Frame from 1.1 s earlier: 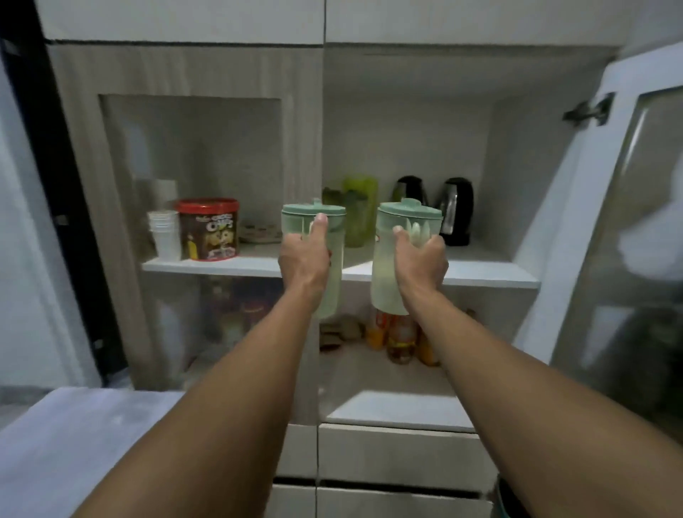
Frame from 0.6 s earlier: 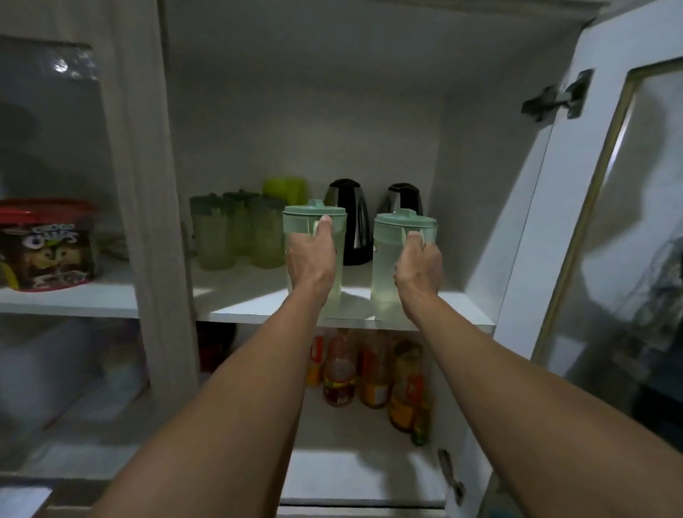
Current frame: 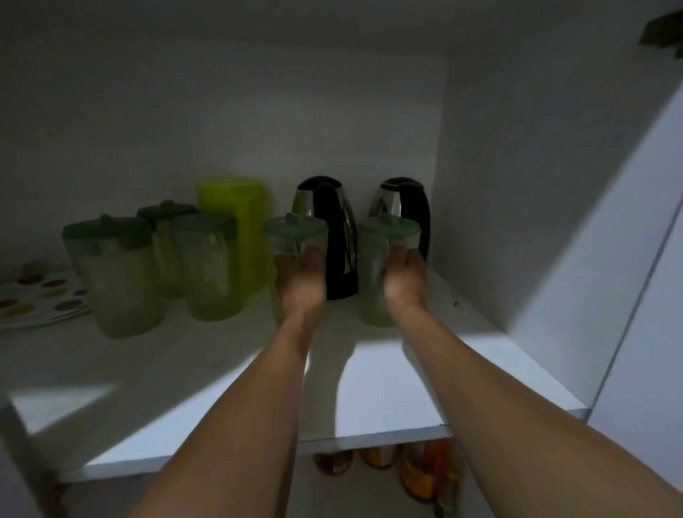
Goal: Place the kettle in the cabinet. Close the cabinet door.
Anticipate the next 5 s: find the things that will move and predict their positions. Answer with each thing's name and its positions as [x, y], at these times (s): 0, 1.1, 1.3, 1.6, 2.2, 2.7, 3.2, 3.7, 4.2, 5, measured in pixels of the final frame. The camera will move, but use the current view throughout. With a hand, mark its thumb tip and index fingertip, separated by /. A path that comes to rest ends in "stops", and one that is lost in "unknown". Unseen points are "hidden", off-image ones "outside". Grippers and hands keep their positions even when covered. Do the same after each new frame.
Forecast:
wood-framed glass cabinet door: [646, 363] [646, 363] [646, 363] [646, 363] [646, 363] outside outside outside outside [354, 359]
left hand: [312, 241]/[305, 262] [370, 355]/[323, 367] [411, 380]/[352, 392] outside/[475, 497] unknown
right hand: [401, 244]/[388, 262] [464, 363]/[468, 366] [540, 389]/[534, 388] outside unknown

